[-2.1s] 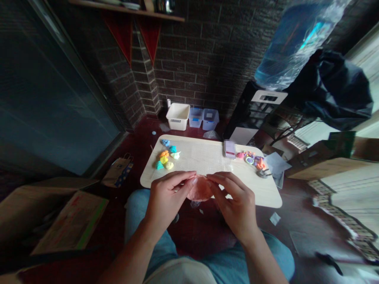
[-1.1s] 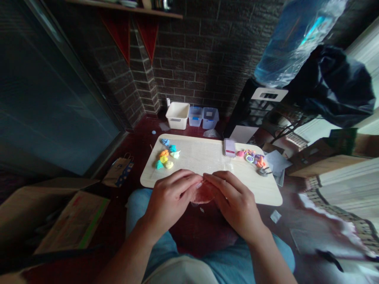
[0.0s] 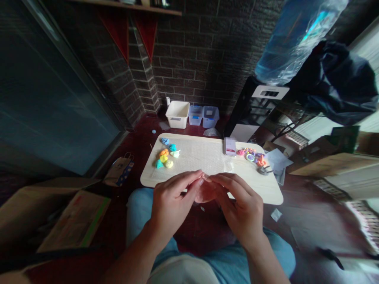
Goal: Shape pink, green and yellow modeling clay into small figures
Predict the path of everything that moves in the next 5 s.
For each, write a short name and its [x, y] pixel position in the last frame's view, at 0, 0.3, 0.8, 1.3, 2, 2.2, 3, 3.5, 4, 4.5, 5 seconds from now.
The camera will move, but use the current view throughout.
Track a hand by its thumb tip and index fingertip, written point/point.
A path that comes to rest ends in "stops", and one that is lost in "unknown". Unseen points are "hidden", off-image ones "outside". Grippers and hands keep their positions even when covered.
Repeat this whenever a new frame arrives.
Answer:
pink modeling clay piece: [204, 190] [204, 193] [206, 195] [205, 192] [205, 185] [204, 186] [207, 187] [205, 181] [207, 179] [209, 182] [209, 186]
left hand: [199, 180]/[204, 174] [198, 183]/[207, 178] [198, 187]/[207, 179] [201, 184]/[207, 177] [199, 176]/[203, 169] [199, 176]/[204, 169] [200, 180]/[208, 171] [199, 174]/[203, 166] [203, 174]/[203, 164] [200, 176]/[208, 167] [201, 178]/[210, 169]
right hand: [216, 185]/[208, 180] [217, 189]/[204, 182] [216, 187]/[204, 184] [213, 183]/[203, 176] [214, 180]/[206, 176] [214, 182]/[204, 176] [212, 180]/[204, 176] [211, 178]/[211, 174] [215, 178]/[215, 173] [221, 179]/[213, 172] [222, 183]/[210, 175]

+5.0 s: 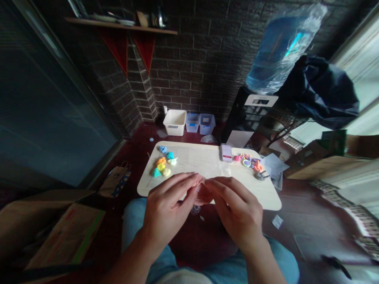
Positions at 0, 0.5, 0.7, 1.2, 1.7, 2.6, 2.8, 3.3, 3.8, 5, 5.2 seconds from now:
pink modeling clay piece: [203, 193] [201, 195] [201, 195] [201, 196] [199, 193] [196, 195] [195, 197] [194, 196] [200, 198] [196, 205] [197, 205]
left hand: [195, 186]/[203, 177] [194, 187]/[201, 177] [193, 187]/[199, 177] [193, 189]/[198, 180] [182, 173]/[192, 171] [187, 174]/[201, 176] [187, 174]/[200, 177] [181, 171]/[203, 173] [184, 172]/[205, 172] [197, 175]/[205, 185] [198, 174]/[208, 185]
right hand: [215, 190]/[203, 182] [211, 192]/[199, 188] [210, 190]/[197, 187] [206, 187]/[196, 185] [204, 182]/[199, 180] [203, 183]/[194, 181] [202, 183]/[194, 181] [204, 188]/[195, 181] [206, 189]/[199, 187] [201, 199]/[191, 198] [201, 196]/[195, 199]

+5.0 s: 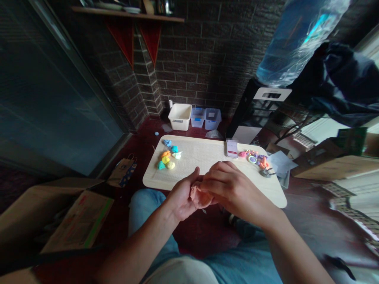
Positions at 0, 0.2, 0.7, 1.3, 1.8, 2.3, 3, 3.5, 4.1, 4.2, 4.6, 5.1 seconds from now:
pink modeling clay piece: [201, 196] [201, 196] [202, 194] [203, 194] [197, 176] [203, 178] [203, 178] [202, 179] [204, 181] [204, 182] [205, 183] [202, 177]
left hand: [202, 168]/[210, 178] [203, 167]/[213, 178] [196, 162]/[219, 179] [194, 160]/[217, 177] [193, 166]/[199, 160] [194, 171]/[198, 164] [199, 178]/[196, 168] [197, 178]/[197, 168] [196, 178]/[201, 170] [196, 179]/[201, 171] [197, 179]/[202, 172] [198, 176]/[197, 165]
right hand: [206, 191]/[196, 190] [205, 188]/[199, 190] [207, 186]/[192, 187] [201, 182]/[196, 187] [204, 174]/[202, 168] [207, 169]/[208, 168] [208, 174]/[204, 172] [209, 177]/[199, 174] [207, 177]/[198, 173] [206, 178]/[198, 174] [206, 176]/[198, 176] [209, 173]/[208, 172]

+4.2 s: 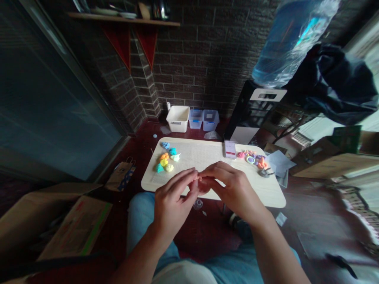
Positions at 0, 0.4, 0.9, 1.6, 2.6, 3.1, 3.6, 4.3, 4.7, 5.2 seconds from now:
pink modeling clay piece: [203, 185] [203, 186] [200, 179] [199, 183] [199, 186] [199, 183] [197, 179] [195, 181] [193, 183] [194, 186]
left hand: [194, 181]/[199, 174] [195, 182]/[200, 175] [197, 179]/[195, 168] [193, 179]/[197, 170] [191, 184]/[199, 176] [189, 187]/[197, 173] [192, 181]/[193, 169] [192, 182]/[193, 172] [191, 185]/[195, 174] [191, 186]/[197, 177]
right hand: [204, 181]/[196, 177] [204, 179]/[196, 179] [207, 175]/[206, 175] [208, 185]/[201, 182] [202, 182]/[196, 183] [205, 179]/[200, 177] [204, 180]/[206, 176] [203, 182]/[200, 178] [206, 184]/[197, 182] [205, 185]/[193, 183]

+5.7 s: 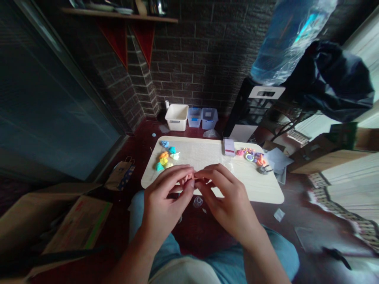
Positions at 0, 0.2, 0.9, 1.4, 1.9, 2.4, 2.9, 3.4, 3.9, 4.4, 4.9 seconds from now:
pink modeling clay piece: [191, 181] [192, 178] [192, 175] [197, 171] [197, 172] [199, 169] [202, 174] stops
left hand: [190, 183]/[194, 171] [190, 181]/[191, 169] [192, 177]/[192, 165] [197, 173]/[201, 164] [199, 173]/[204, 164] [198, 179]/[197, 162] [198, 180]/[200, 164] [201, 184]/[201, 163] [198, 182]/[198, 162] [196, 183]/[202, 169] [195, 182]/[210, 173]
right hand: [201, 183]/[194, 176] [202, 182]/[204, 178] [205, 181]/[197, 175] [205, 176]/[201, 164] [206, 174]/[201, 173] [208, 176]/[208, 171] [210, 182]/[211, 179] [211, 183]/[213, 180] [212, 184]/[211, 168] [212, 182]/[210, 169] [211, 182]/[210, 176]

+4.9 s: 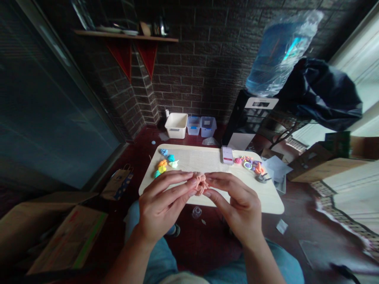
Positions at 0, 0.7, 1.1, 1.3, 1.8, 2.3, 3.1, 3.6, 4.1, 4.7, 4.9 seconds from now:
pink modeling clay piece: [200, 184] [202, 181] [199, 189] [203, 192] [204, 194] [204, 188] [206, 189] [212, 181] [198, 186] [204, 184] [200, 184]
left hand: [190, 190]/[203, 183] [197, 192]/[205, 177] [194, 196]/[197, 184] [196, 199]/[201, 188] [197, 198]/[207, 193] [197, 188]/[201, 178] [201, 190]/[207, 182] [188, 164]/[201, 163] [200, 172]/[208, 169] [197, 172]/[205, 164] [195, 174]/[204, 166]
right hand: [205, 191]/[204, 185] [209, 187]/[206, 184] [210, 192]/[206, 179] [210, 193]/[208, 184] [209, 194]/[206, 193] [207, 199]/[210, 188] [214, 190]/[212, 179] [220, 178]/[216, 173] [215, 181]/[209, 177] [212, 182]/[209, 178] [220, 179]/[218, 173]

